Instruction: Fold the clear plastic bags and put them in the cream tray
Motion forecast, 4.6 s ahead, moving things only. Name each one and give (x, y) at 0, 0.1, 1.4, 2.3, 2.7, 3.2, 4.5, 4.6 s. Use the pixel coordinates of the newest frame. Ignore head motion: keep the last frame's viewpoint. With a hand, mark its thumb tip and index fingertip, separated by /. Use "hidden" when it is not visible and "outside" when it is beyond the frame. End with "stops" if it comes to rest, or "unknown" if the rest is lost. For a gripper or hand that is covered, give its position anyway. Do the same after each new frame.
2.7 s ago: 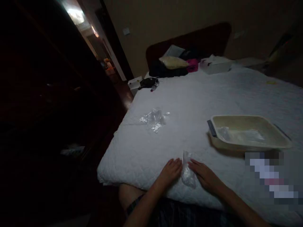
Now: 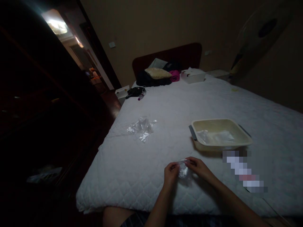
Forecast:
clear plastic bag: (183, 169) (187, 168) (222, 140) hidden hidden hidden hidden hidden
clear plastic bag: (144, 137) (144, 137) (144, 137) (144, 137) (148, 138) (166, 161) (174, 173) (174, 173)
left hand: (181, 165)/(181, 164) (184, 164)/(183, 164) (180, 160)/(181, 163) (152, 151)/(154, 151) (146, 145)/(148, 144) (165, 162)/(163, 160) (158, 163)/(167, 174) (164, 166)/(167, 175)
right hand: (185, 162)/(185, 162) (188, 162)/(188, 163) (224, 137)/(222, 137) (168, 157)/(166, 150) (169, 160)/(166, 152) (166, 159)/(165, 155) (176, 169)/(177, 169) (178, 166)/(178, 166)

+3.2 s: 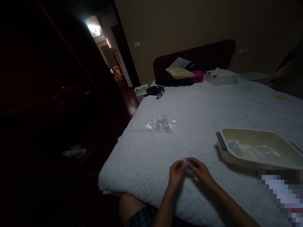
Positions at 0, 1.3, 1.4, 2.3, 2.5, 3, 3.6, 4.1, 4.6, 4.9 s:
clear plastic bag: (186, 165) (195, 180) (196, 180) (202, 184) (200, 185) (200, 189) (193, 176) (193, 175) (193, 171) (194, 171)
left hand: (186, 166)/(184, 163) (180, 165)/(188, 179) (187, 170)/(188, 180) (195, 173)/(196, 174) (194, 169)/(193, 173) (190, 174)/(185, 173) (181, 175)/(178, 173) (184, 173)/(181, 161) (181, 181)/(185, 175) (182, 190)/(187, 178)
right hand: (187, 163)/(186, 159) (200, 177)/(201, 177) (203, 174)/(201, 174) (208, 174)/(206, 160) (205, 182)/(207, 161) (205, 158)/(200, 156) (193, 148)/(190, 145) (196, 164)/(188, 156) (199, 178)/(193, 176) (193, 195)/(189, 180)

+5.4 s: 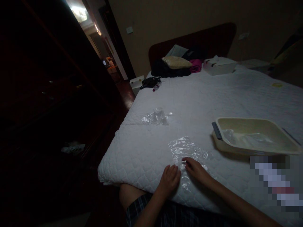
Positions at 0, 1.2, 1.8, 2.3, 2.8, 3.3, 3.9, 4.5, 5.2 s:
clear plastic bag: (188, 160) (189, 159) (189, 159) (191, 159) (190, 158) (191, 157) (191, 157) (192, 158) (197, 161)
left hand: (177, 177)/(181, 172) (182, 183)/(181, 168) (184, 183)/(182, 168) (181, 183)/(182, 169) (179, 183)/(182, 170) (179, 184)/(183, 171) (184, 182)/(186, 171) (186, 180)/(188, 174) (188, 182)/(190, 177)
right hand: (186, 165)/(182, 160) (186, 158)/(183, 155) (190, 160)/(188, 158) (190, 172)/(185, 169) (188, 182)/(184, 182) (189, 167)/(186, 165) (188, 164)/(186, 161) (198, 179)/(194, 178) (194, 170)/(194, 170)

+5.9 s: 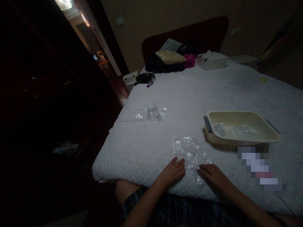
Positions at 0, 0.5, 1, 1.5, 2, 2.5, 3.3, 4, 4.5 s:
left hand: (184, 173)/(184, 171) (185, 174)/(189, 169) (186, 174)/(189, 168) (185, 173)/(189, 168) (185, 173)/(189, 168) (185, 173)/(189, 168) (186, 173)/(189, 168) stops
right hand: (207, 175)/(198, 170) (201, 170)/(198, 168) (198, 164)/(194, 161) (200, 164)/(197, 160) (216, 166)/(208, 159) (214, 162)/(205, 158) (197, 156)/(196, 153) (203, 168)/(203, 160) (197, 167)/(193, 161)

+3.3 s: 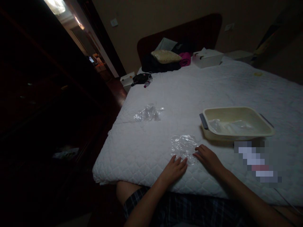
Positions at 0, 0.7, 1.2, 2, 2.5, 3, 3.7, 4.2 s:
left hand: (184, 171)/(188, 166) (185, 172)/(188, 166) (184, 172)/(190, 165) (176, 160)/(178, 155) unknown
right hand: (195, 154)/(194, 150) (201, 165)/(200, 157) (194, 165)/(191, 159) (201, 155)/(196, 150) (199, 140)/(198, 140) (197, 142)/(196, 140) (199, 142)/(197, 143) (199, 140)/(198, 143)

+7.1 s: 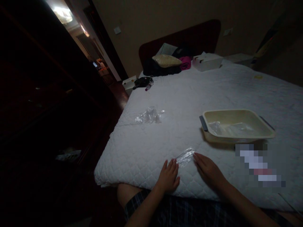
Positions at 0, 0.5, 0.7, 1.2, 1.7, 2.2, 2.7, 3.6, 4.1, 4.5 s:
clear plastic bag: (185, 157) (184, 164) (184, 164) (184, 157) (183, 154) (183, 153) (189, 157) (247, 119) (231, 130) hidden
left hand: (180, 178)/(179, 165) (178, 177)/(181, 171) (180, 169)/(183, 166) (180, 164)/(181, 160) (181, 155)/(177, 149) (180, 153)/(179, 150) (188, 155)/(187, 155) (184, 150)/(183, 153) (177, 151)/(179, 157) (176, 152)/(178, 158)
right hand: (198, 164)/(191, 156) (192, 167)/(187, 166) (193, 167)/(186, 164) (191, 164)/(188, 162) (188, 157)/(188, 155) (190, 162)/(185, 160) (195, 152)/(192, 150) (247, 116)/(246, 114) (235, 127)/(235, 128) unknown

